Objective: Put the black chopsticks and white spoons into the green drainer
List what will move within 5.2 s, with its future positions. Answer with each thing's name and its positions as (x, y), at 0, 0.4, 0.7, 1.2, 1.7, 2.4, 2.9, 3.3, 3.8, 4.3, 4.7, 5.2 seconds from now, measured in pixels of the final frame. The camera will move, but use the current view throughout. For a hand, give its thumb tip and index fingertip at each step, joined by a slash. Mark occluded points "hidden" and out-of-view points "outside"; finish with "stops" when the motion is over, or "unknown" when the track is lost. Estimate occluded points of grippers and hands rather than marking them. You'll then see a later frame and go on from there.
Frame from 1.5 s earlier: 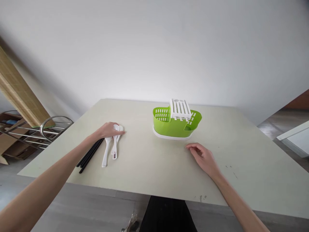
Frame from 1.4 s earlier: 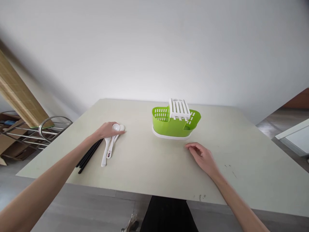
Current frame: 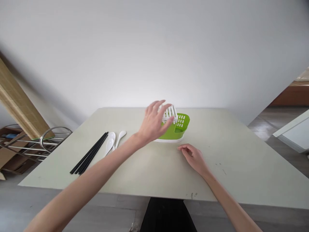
green utensil drainer: (170, 127) (167, 124) (151, 118) (120, 116) stops
pair of black chopsticks: (88, 153) (88, 153) (88, 153) (88, 153) (88, 153) (88, 153) (88, 153) (89, 157) (85, 145) (130, 143) (143, 149) (138, 159)
pair of black chopsticks: (91, 154) (91, 154) (91, 154) (91, 154) (91, 154) (91, 154) (91, 154) (90, 158) (86, 146) (132, 144) (146, 148) (144, 154)
pair of black chopsticks: (94, 155) (94, 155) (94, 155) (94, 155) (94, 155) (94, 155) (94, 155) (91, 159) (87, 147) (135, 147) (151, 152) (153, 157)
left hand: (173, 118)/(172, 106) (174, 117)/(177, 109) (153, 111)/(156, 102) (122, 110)/(123, 100) (142, 172)/(143, 155) (142, 184)/(145, 166) (87, 161)/(84, 153) (86, 167)/(81, 162) (76, 162)/(77, 161) (122, 160)/(123, 160) (144, 164)/(140, 158) (116, 153)/(103, 155)
right hand: (182, 149)/(178, 150) (182, 148)/(179, 150) (181, 148)/(178, 150) (180, 149)/(178, 151) (182, 155)/(179, 157) (184, 172)/(184, 157) (185, 172)/(184, 158) (185, 172)/(184, 158) (185, 171)/(184, 158) (185, 170)/(183, 157) (186, 170)/(185, 156) (187, 170)/(188, 157)

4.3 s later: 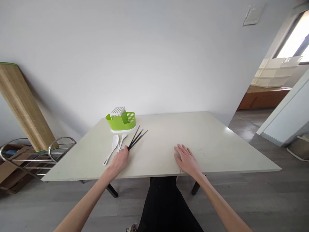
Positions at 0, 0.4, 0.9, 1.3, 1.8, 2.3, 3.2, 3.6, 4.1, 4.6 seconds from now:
green utensil drainer: (121, 121) (121, 121) (121, 121) (121, 121) (121, 121) (121, 121) (121, 121) (121, 121) (150, 118) (164, 119)
bunch of white spoons: (116, 144) (116, 144) (116, 144) (123, 141) (125, 141) (169, 142) (173, 145) (172, 150) stops
pair of black chopsticks: (133, 139) (143, 144) (140, 153) stops
pair of black chopsticks: (135, 140) (146, 144) (144, 149) stops
pair of black chopsticks: (137, 141) (150, 145) (151, 150) stops
left hand: (128, 152)/(128, 153) (144, 154)/(141, 151) (123, 147)/(112, 150) (124, 151)/(121, 147) (124, 148)/(121, 151) (165, 150)/(162, 151) (175, 147)/(166, 141) (128, 109)/(123, 106) (157, 109)/(154, 108) (153, 107)/(153, 106)
right hand: (175, 155)/(174, 148) (175, 154)/(176, 147) (177, 154)/(178, 147) (176, 155)/(177, 148) (177, 155)/(176, 147) (179, 153)/(179, 147) (181, 152)/(180, 145) (181, 151)/(180, 143) stops

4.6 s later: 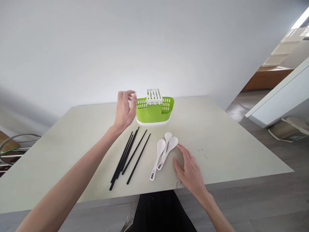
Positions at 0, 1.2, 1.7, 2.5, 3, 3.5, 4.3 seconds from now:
pair of black chopsticks: (122, 160) (122, 160) (121, 162) (120, 160) (116, 157) (113, 154) (113, 150)
left hand: (135, 96)/(136, 94) (120, 157)/(117, 155) (120, 159)/(117, 156) (117, 158)/(116, 156) (115, 153)/(112, 154) (109, 156)/(105, 163) (100, 158)/(105, 162)
right hand: (176, 158)/(176, 145) (181, 157)/(186, 163) (179, 157)/(185, 163) (178, 158)/(183, 164) (176, 160)/(181, 166) stops

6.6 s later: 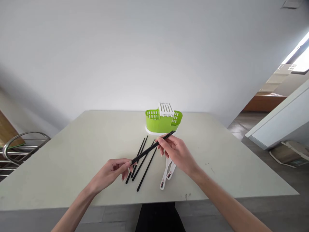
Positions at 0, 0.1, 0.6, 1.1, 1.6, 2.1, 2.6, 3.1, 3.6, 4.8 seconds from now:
pair of black chopsticks: (151, 148) (148, 149) (150, 147) (165, 113) (158, 111) (156, 106) (157, 108) (153, 108) stops
left hand: (132, 163)/(133, 173) (127, 162)/(128, 174) (131, 160)/(127, 172) (119, 155)/(121, 152) (123, 158)/(124, 162) (122, 160)/(124, 163) (122, 160)/(124, 163) (123, 160)/(125, 163) (123, 160)/(125, 164) (140, 154)/(137, 153)
right hand: (159, 138)/(157, 144) (155, 140)/(153, 146) (157, 140)/(153, 145) (170, 112)/(167, 114) (158, 108)/(158, 111) (157, 102)/(157, 105) (157, 103)/(157, 106) (152, 105)/(152, 109) (151, 105)/(153, 108) (198, 146)/(199, 146)

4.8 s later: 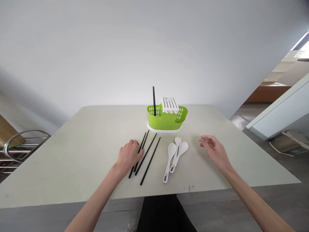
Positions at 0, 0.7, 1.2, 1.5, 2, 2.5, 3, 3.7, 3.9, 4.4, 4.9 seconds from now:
pair of black chopsticks: (140, 153) (138, 126) (139, 139) (136, 141) (137, 148) (142, 147) (152, 138) (146, 95) (151, 99) (152, 101) (151, 103)
left hand: (141, 149)/(138, 148) (141, 127)/(138, 128) (139, 137)/(139, 137) (140, 143)/(140, 142) (131, 142)/(133, 142) (137, 143)/(137, 146) (146, 135)/(143, 139) (150, 97)/(143, 96) (155, 102)/(148, 100) (155, 103)/(150, 101) (157, 143)/(150, 140)
right hand: (200, 139)/(201, 138) (170, 158)/(165, 152) (158, 152)/(149, 151) (156, 155)/(155, 166) (163, 157)/(168, 172) (171, 153)/(168, 160) (180, 147)/(177, 151) (200, 150)/(198, 154) stops

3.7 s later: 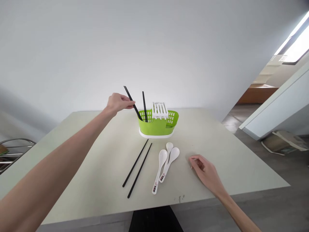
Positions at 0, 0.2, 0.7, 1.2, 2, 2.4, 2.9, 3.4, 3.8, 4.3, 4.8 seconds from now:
pair of black chopsticks: (133, 104) (139, 107) (141, 108) (140, 111) stops
pair of black chopsticks: (138, 167) (138, 167) (138, 167) (138, 167) (128, 145) (131, 154) (135, 160) (138, 160) (138, 160) (133, 158) (135, 156)
left hand: (138, 105)/(132, 104) (144, 109)/(138, 108) (146, 110)/(140, 108) (147, 152)/(140, 148) (130, 144)/(128, 143) (129, 148)/(130, 149) (135, 157)/(136, 160) (139, 159)/(140, 162) (139, 160)/(139, 163) (126, 156)/(129, 157) (122, 151)/(125, 152)
right hand: (190, 159)/(189, 162) (191, 158)/(189, 161) (190, 158)/(188, 161) (190, 158)/(189, 161) (176, 168)/(173, 167) (155, 180)/(146, 181) (159, 175)/(152, 178) (167, 166)/(163, 174) (166, 166)/(162, 171) (163, 161)/(160, 164) (167, 163)/(163, 163)

